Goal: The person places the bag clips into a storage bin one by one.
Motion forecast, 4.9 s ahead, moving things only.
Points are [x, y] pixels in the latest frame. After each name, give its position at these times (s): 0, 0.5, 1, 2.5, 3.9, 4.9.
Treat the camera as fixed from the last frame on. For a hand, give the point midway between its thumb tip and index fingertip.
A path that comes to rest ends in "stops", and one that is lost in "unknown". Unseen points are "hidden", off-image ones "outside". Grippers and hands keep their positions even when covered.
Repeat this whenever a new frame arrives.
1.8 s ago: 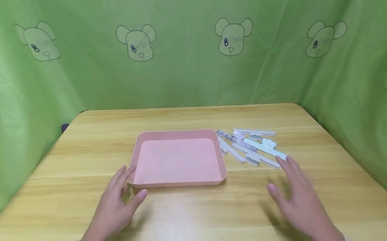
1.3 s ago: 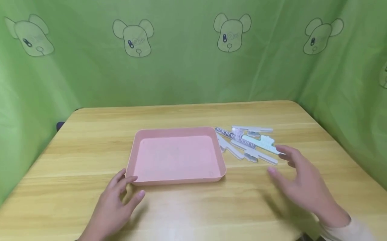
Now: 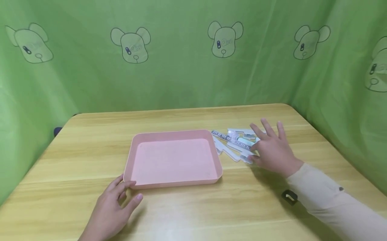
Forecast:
black and white piano-key bag clip: [247, 153] [247, 153] [247, 153] [247, 150] [247, 148] [238, 145]
left hand: [150, 187] [150, 188] [150, 187] [139, 181] [144, 171] [142, 170]
right hand: [258, 156] [257, 160] [257, 158] [259, 148] [257, 143] [248, 140]

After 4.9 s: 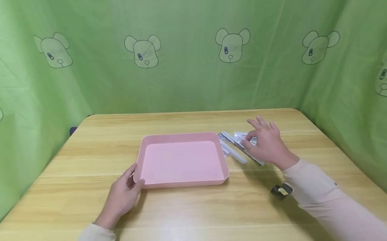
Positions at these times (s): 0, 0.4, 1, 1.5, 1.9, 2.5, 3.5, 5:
black and white piano-key bag clip: [242, 148] [238, 147] [229, 147] [222, 147] [218, 147] [212, 150] [198, 154] [182, 159]
right hand: [253, 144] [249, 142] [239, 141] [230, 139] [227, 139] [220, 142] [209, 144] [194, 150]

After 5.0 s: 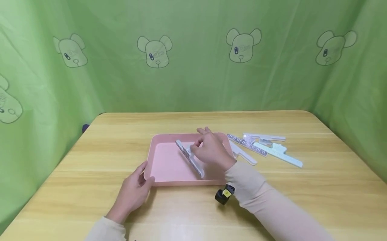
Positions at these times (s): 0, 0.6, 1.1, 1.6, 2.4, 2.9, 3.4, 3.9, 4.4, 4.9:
black and white piano-key bag clip: [190, 158] [184, 160] [181, 162] [175, 161] [173, 164] [174, 164] [175, 165] [177, 164] stops
right hand: [203, 150] [197, 152] [192, 154] [188, 153] [185, 157] [187, 159] [189, 160] [193, 159] [196, 158] [197, 160]

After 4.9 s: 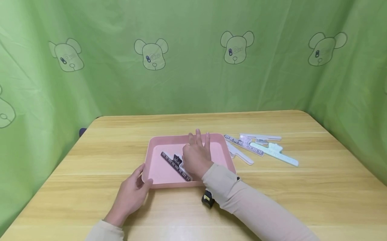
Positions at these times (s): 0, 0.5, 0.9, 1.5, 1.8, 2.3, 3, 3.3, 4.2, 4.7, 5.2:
black and white piano-key bag clip: [176, 165] [174, 166] [173, 166] [167, 164] [166, 165] [162, 165] [157, 165] stops
right hand: [194, 161] [193, 163] [191, 162] [184, 167] [182, 166] [179, 167] [174, 166] [173, 166] [179, 157] [192, 151] [205, 146]

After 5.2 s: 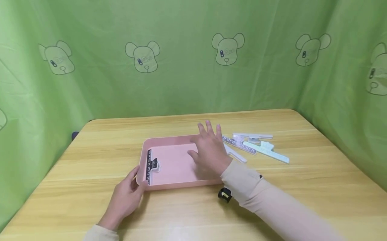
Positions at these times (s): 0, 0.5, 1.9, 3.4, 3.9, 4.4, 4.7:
mint green bag clip: [266, 150] [266, 150] [266, 150] [266, 150] [257, 147] stops
right hand: [198, 146] [214, 142] [246, 142] [266, 141] [270, 142] [272, 143] [273, 143]

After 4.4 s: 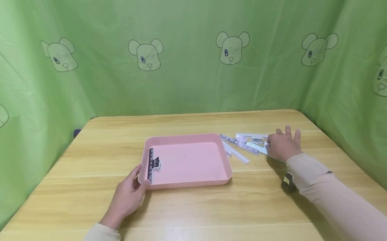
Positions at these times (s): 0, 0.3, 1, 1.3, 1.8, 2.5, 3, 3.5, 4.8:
mint green bag clip: [265, 151] [267, 151] [271, 151] [272, 151] [273, 151] [273, 151] [271, 147] [273, 143] [270, 124]

